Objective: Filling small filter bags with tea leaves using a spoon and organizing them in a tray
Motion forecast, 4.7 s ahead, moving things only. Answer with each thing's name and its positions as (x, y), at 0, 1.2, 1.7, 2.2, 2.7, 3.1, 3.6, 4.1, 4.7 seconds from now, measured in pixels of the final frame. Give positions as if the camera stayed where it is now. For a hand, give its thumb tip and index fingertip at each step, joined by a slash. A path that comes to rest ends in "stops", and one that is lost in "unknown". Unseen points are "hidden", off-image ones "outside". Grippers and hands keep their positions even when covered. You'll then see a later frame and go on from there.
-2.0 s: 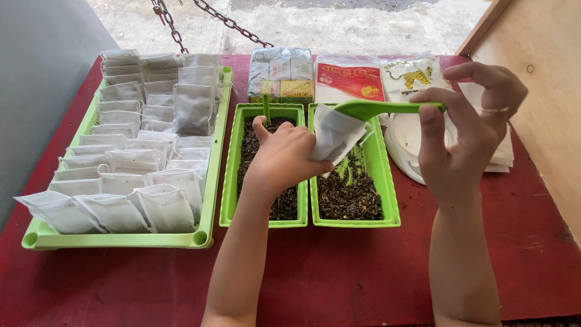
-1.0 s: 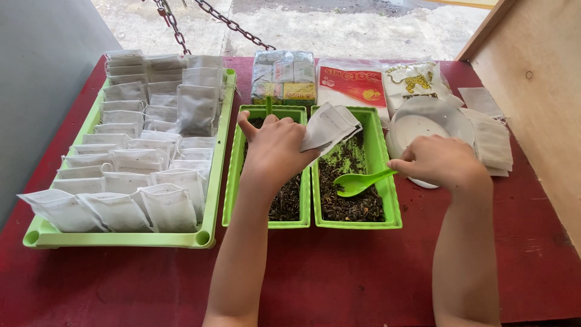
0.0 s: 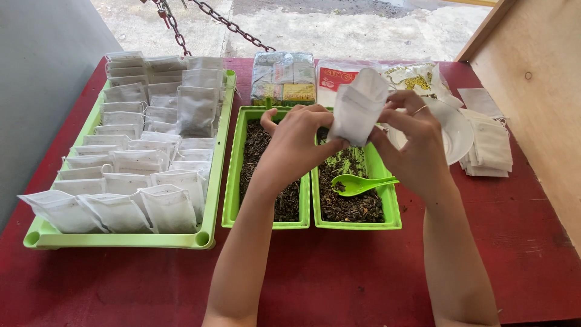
white filter bag: (360, 107) (380, 105) (370, 110) (367, 122) (370, 114) (374, 134) (355, 116) (353, 122) (352, 121)
left hand: (345, 145)/(337, 139) (348, 139)/(344, 136) (358, 150)/(346, 118) (359, 141)/(350, 135) (364, 134)/(357, 126) (359, 160)/(357, 145) (365, 151)/(352, 141) (345, 133)/(338, 126) (336, 128)/(331, 123)
right hand: (368, 127)/(369, 124) (357, 145)/(355, 125) (358, 143)/(360, 134) (366, 133)/(369, 122) (363, 131)/(365, 127) (355, 147)/(359, 129) (357, 133)/(360, 129) (359, 130)/(362, 125) (361, 131)/(364, 123)

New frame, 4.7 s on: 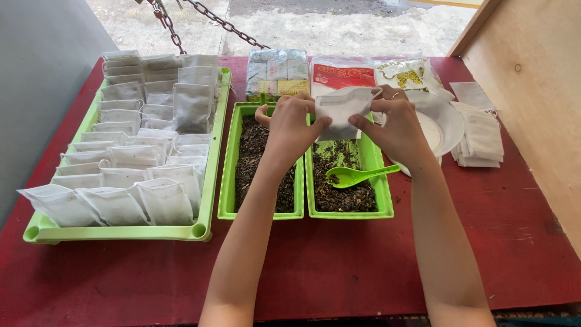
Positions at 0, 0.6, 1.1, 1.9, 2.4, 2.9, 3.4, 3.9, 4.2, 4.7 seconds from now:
white filter bag: (343, 113) (417, 104) (424, 112) (414, 105) (415, 106) (425, 106) (354, 59) (188, 95) (189, 123) (189, 126)
left hand: (328, 120)/(323, 115) (401, 105)/(396, 104) (406, 111)/(404, 108) (399, 106)/(397, 103) (410, 106)/(397, 91) (410, 101)/(406, 101) (330, 53)/(327, 54) (160, 88)/(157, 91) (162, 119)/(162, 122) (227, 104)/(222, 95)
right hand: (352, 122)/(356, 115) (430, 108)/(436, 105) (437, 120)/(443, 117) (452, 111)/(450, 109) (433, 115)/(435, 116) (439, 117)/(443, 116) (372, 72)/(375, 71) (204, 108)/(208, 106) (202, 129)/(207, 129) (243, 117)/(243, 115)

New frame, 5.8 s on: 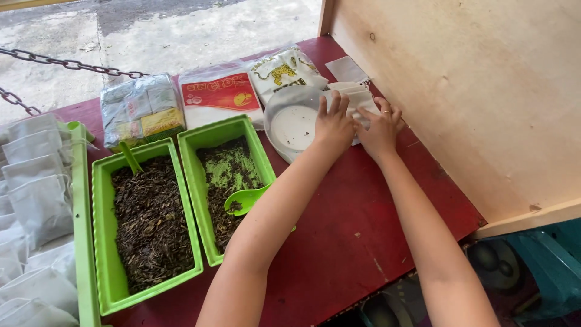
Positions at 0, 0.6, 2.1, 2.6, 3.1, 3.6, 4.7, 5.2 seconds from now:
white filter bag: (356, 100) (358, 103) (171, 172) (168, 188) (167, 185) (174, 172) (156, 191) (156, 183)
left hand: (355, 125)/(348, 118) (358, 128)/(349, 108) (146, 173)/(132, 147) (151, 175)/(147, 174) (151, 177)/(146, 181) (151, 182)/(134, 164) (146, 187)/(129, 191) (145, 191)/(134, 188)
right hand: (356, 124)/(358, 112) (368, 103)/(371, 105) (174, 155)/(181, 150) (149, 170)/(173, 167) (156, 180)/(152, 170) (174, 153)/(172, 150) (162, 173)/(158, 151) (164, 172)/(163, 165)

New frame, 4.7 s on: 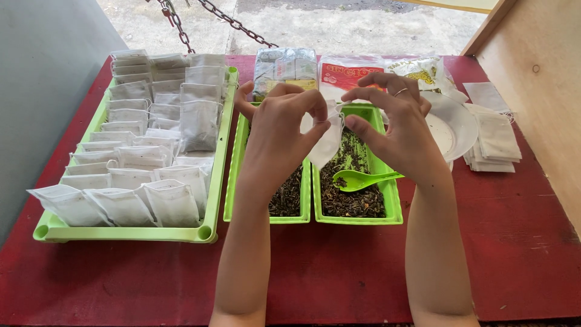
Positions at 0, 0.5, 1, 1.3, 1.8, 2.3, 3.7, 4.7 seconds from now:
green plastic spoon: (363, 180) (363, 180) (363, 180) (363, 180) (363, 180) (363, 180) (354, 165) (346, 150)
white filter bag: (325, 134) (330, 128) (331, 137) (336, 126) (345, 115) (314, 115) (314, 119) (316, 122)
left hand: (331, 126)/(324, 123) (328, 129)/(325, 122) (326, 125)/(321, 129) (348, 138)/(326, 96) (329, 171)/(317, 117) (296, 138)/(297, 124) (295, 140)/(293, 125) (295, 143)/(293, 129)
right hand: (346, 119)/(343, 102) (347, 119)/(349, 113) (344, 124)/(345, 120) (357, 109)/(360, 105) (376, 95)/(377, 93) (370, 144)/(366, 122) (366, 140)/(356, 135) (352, 134)/(359, 133)

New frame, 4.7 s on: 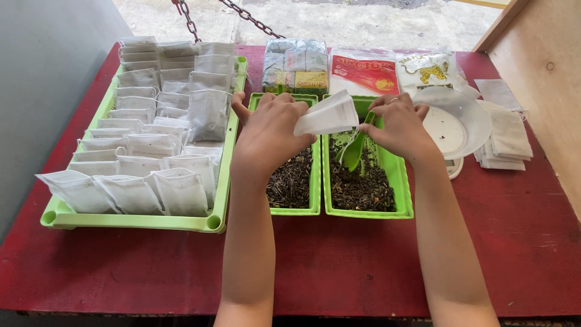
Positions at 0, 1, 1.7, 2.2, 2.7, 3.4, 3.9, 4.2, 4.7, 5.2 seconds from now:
green plastic spoon: (357, 144) (392, 132) (407, 105) (405, 87) (386, 133) (369, 170) stops
white filter bag: (328, 114) (322, 127) (347, 125) (346, 107) (316, 98) (327, 105) (360, 107) (355, 106) (364, 110) (355, 107)
left hand: (307, 135)/(304, 121) (302, 148)/(294, 142) (343, 153)/(324, 136) (350, 131)/(333, 128) (312, 117)/(298, 121) (322, 128)/(308, 113) (368, 143)/(344, 119) (355, 127)/(339, 118) (353, 131)/(343, 117) (341, 100)/(339, 100)
right hand: (363, 128)/(370, 127) (421, 102)/(411, 115) (443, 81)/(431, 97) (441, 102)/(420, 89) (407, 121)/(400, 122) (402, 140)/(416, 151) (364, 116)/(365, 106) (363, 118)/(367, 94) (383, 102)/(386, 98) (382, 104)/(390, 74)

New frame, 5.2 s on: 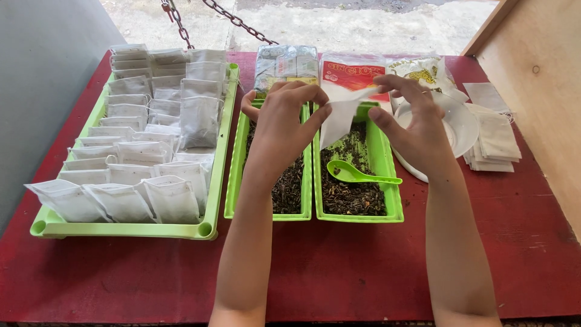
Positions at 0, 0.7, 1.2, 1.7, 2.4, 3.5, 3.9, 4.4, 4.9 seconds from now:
white filter bag: (343, 114) (356, 96) (360, 93) (355, 93) (367, 87) (365, 92) (370, 91) (366, 105) (360, 130)
left hand: (329, 107)/(327, 107) (347, 127)/(326, 110) (334, 123)/(332, 121) (354, 140)/(340, 120) (342, 126)/(346, 126) (347, 132)/(343, 126) (357, 140)/(351, 129) (352, 137)/(344, 127) (357, 121)/(355, 116)
right hand: (369, 110)/(377, 81) (362, 119)/(362, 116) (376, 112)/(376, 110) (355, 131)/(355, 117) (361, 132)/(363, 121) (365, 132)/(368, 120) (365, 129)/(369, 125) (362, 129)/(362, 111) (365, 128)/(367, 108)

